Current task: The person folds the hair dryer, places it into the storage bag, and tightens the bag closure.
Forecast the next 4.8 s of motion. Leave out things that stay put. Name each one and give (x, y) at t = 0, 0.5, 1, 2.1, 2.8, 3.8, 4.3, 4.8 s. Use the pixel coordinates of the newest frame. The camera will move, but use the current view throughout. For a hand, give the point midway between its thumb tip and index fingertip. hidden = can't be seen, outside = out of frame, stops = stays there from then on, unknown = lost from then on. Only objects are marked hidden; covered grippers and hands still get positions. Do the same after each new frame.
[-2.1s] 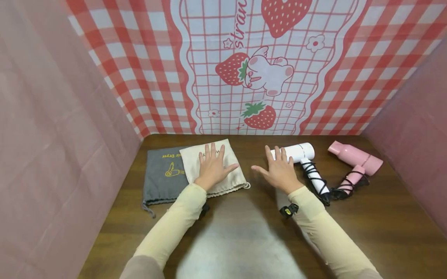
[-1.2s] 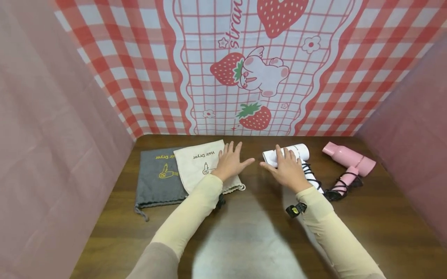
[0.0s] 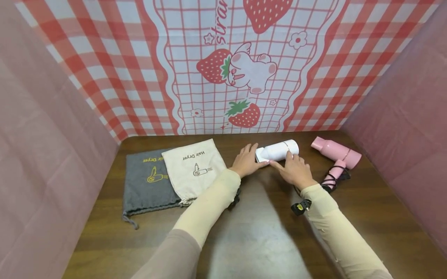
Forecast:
white hair dryer with black cord: (285, 153) (285, 153) (285, 153) (281, 152) (275, 149) (264, 151) (256, 152) (247, 155)
left hand: (266, 152) (271, 155) (270, 155) (265, 155) (258, 152) (246, 156) (238, 160) (229, 165)
right hand: (283, 157) (289, 159) (296, 167) (294, 168) (289, 164) (278, 168) (272, 170) (263, 171)

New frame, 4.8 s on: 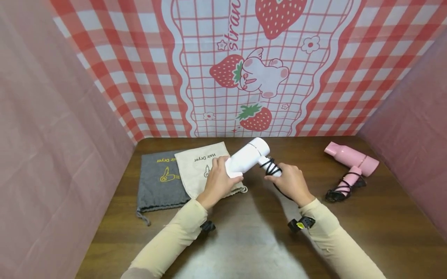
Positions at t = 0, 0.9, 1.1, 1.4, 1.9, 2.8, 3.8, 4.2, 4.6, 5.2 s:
white hair dryer with black cord: (257, 157) (245, 167) (245, 167) (244, 166) (242, 170) (236, 181) (235, 181) (236, 181) (237, 180) (236, 177)
left hand: (239, 167) (229, 179) (229, 180) (228, 177) (232, 168) (239, 161) (239, 165) (240, 165) (240, 163) (237, 158)
right hand: (273, 175) (264, 183) (263, 182) (262, 181) (261, 185) (256, 192) (258, 183) (254, 192) (253, 194) (252, 188)

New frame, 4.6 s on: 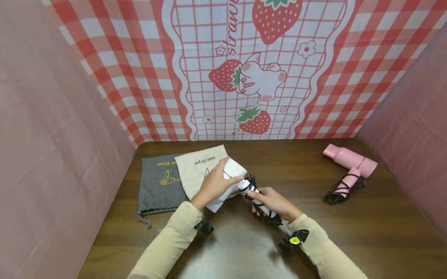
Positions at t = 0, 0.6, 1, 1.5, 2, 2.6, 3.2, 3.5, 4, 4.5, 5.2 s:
left hand: (239, 165) (237, 160) (233, 159) (230, 161) (229, 160) (228, 161) (226, 162) (227, 164) stops
right hand: (253, 195) (251, 190) (251, 183) (250, 182) (250, 181) (248, 180) (246, 180) (246, 180) (247, 181) (246, 183) (248, 185)

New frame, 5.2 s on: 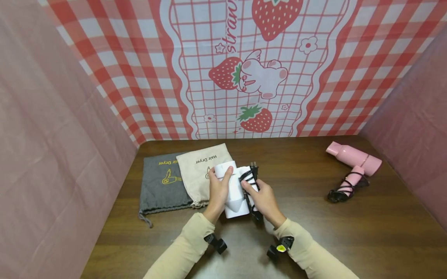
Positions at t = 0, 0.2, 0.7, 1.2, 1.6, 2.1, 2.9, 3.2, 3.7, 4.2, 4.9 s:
white hair dryer with black cord: (238, 188) (238, 188) (238, 188) (240, 188) (242, 187) (245, 186) (251, 185) (253, 183) stops
left hand: (228, 166) (228, 166) (228, 166) (230, 168) (229, 168) (228, 168) (220, 170) (225, 178) (226, 189) (225, 196) (225, 195)
right hand: (249, 184) (249, 184) (250, 184) (251, 183) (253, 183) (255, 182) (263, 180) (265, 179) stops

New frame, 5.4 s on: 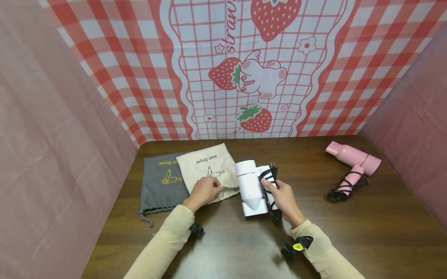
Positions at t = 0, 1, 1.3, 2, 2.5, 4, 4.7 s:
white hair dryer with black cord: (255, 188) (253, 195) (250, 200) (249, 205) (248, 207) (244, 206) (245, 201)
cream drawstring bag: (209, 173) (211, 171) (213, 171) (216, 172) (216, 172) (218, 172) (228, 167)
left hand: (226, 188) (230, 171) (231, 168) (234, 168) (237, 167) (248, 171) (246, 172)
right hand: (267, 182) (264, 188) (262, 193) (259, 197) (256, 198) (249, 196) (253, 190)

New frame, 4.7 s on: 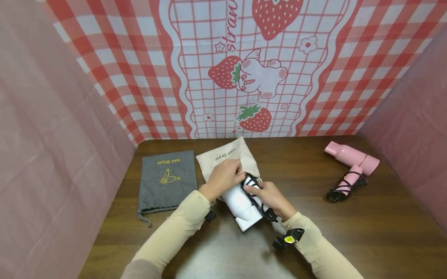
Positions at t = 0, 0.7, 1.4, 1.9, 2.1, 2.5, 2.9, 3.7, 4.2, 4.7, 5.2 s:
white hair dryer with black cord: (244, 201) (250, 199) (248, 200) (250, 199) (250, 197) (247, 193) (247, 191) (245, 197) stops
cream drawstring bag: (228, 167) (231, 168) (230, 168) (230, 168) (230, 168) (229, 169) (232, 170) (234, 176) stops
left hand: (245, 172) (242, 182) (238, 180) (238, 178) (240, 177) (245, 178) (249, 179) (257, 188) (252, 185) (251, 187) (253, 190)
right hand: (253, 190) (258, 188) (258, 197) (263, 197) (263, 193) (260, 188) (258, 183) (249, 179) (251, 192) (264, 189) (256, 188)

